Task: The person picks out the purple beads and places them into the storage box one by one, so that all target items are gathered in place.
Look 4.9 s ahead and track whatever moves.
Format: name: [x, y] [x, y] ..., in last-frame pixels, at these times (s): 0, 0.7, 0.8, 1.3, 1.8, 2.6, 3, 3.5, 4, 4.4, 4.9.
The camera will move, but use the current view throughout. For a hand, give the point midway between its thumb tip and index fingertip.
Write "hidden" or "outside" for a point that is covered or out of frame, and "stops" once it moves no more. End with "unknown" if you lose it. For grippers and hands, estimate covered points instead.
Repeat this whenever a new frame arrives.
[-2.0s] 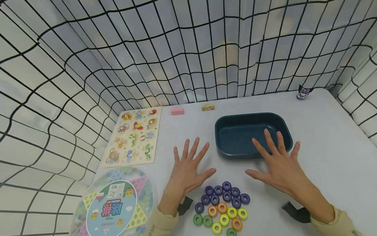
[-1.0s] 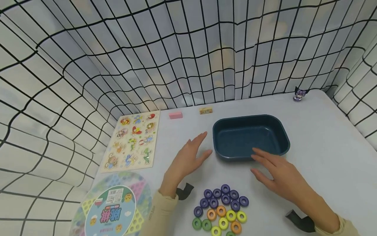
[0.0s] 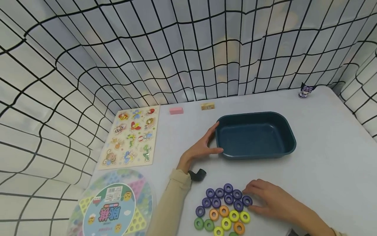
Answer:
purple ring bead: [247, 201] [259, 188] [260, 179] [248, 133] [230, 127] [226, 130] stops
purple ring bead: [237, 194] [237, 194] [237, 194] [237, 194] [237, 194] [237, 194] [237, 194] [237, 194] [237, 194] [239, 197] [252, 197]
right hand: [237, 201] [250, 189] [251, 180] [240, 136] [221, 129] [218, 132] [220, 134] [224, 169] [228, 198] [231, 200] [243, 199]

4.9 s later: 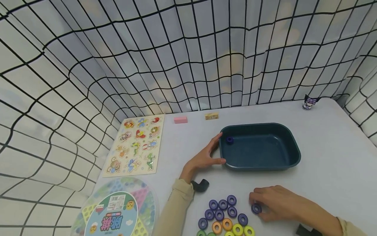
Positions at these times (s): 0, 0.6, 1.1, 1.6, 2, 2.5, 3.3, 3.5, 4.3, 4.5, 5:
purple ring bead: [256, 208] [258, 193] [253, 149] [244, 138] [239, 138] stops
right hand: [247, 211] [249, 195] [244, 152] [235, 140] [230, 140] [229, 140] [229, 141] [229, 147] [231, 204] [233, 217] [234, 219]

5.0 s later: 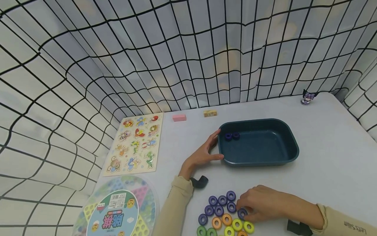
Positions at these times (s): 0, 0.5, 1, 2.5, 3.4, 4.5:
purple ring bead: [242, 213] [247, 201] [251, 197] [244, 134] stops
right hand: [233, 215] [238, 203] [241, 197] [236, 135] [227, 161] [225, 198]

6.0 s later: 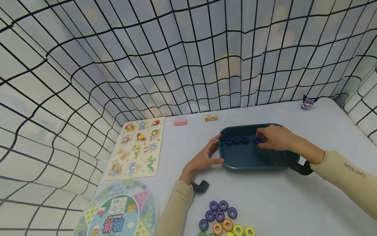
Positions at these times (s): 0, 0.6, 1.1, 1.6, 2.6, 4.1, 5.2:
purple ring bead: [233, 212] [233, 212] [233, 212] [233, 212] [233, 213] [246, 193] [265, 137]
right hand: [249, 143] [248, 139] [247, 137] [241, 145] [227, 213] [237, 195] [256, 138]

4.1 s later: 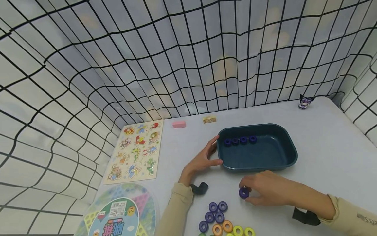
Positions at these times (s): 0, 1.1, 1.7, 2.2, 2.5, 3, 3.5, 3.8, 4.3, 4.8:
purple ring bead: [244, 193] [262, 137] stops
purple ring bead: [223, 206] [223, 206] [223, 206] [223, 206] [223, 206] [223, 206] [223, 206] [225, 207] [234, 204] [241, 173]
right hand: [235, 196] [254, 138] [254, 139] [250, 139] [238, 148] [220, 187] [215, 207] [218, 207] [226, 205] [233, 176]

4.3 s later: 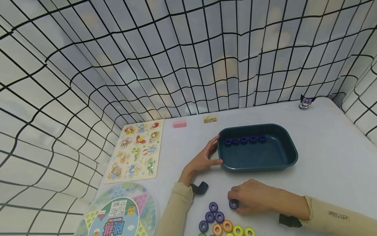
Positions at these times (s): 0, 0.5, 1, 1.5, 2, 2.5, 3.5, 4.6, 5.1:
purple ring bead: [234, 204] [242, 173] [237, 150] [230, 148] [228, 148] stops
purple ring bead: [213, 207] [213, 207] [213, 207] [213, 207] [213, 207] [213, 207] [213, 207] [219, 203] [231, 204]
right hand: [227, 205] [233, 176] [229, 152] [221, 150] [220, 150] [220, 151] [207, 197] [213, 203] [223, 204]

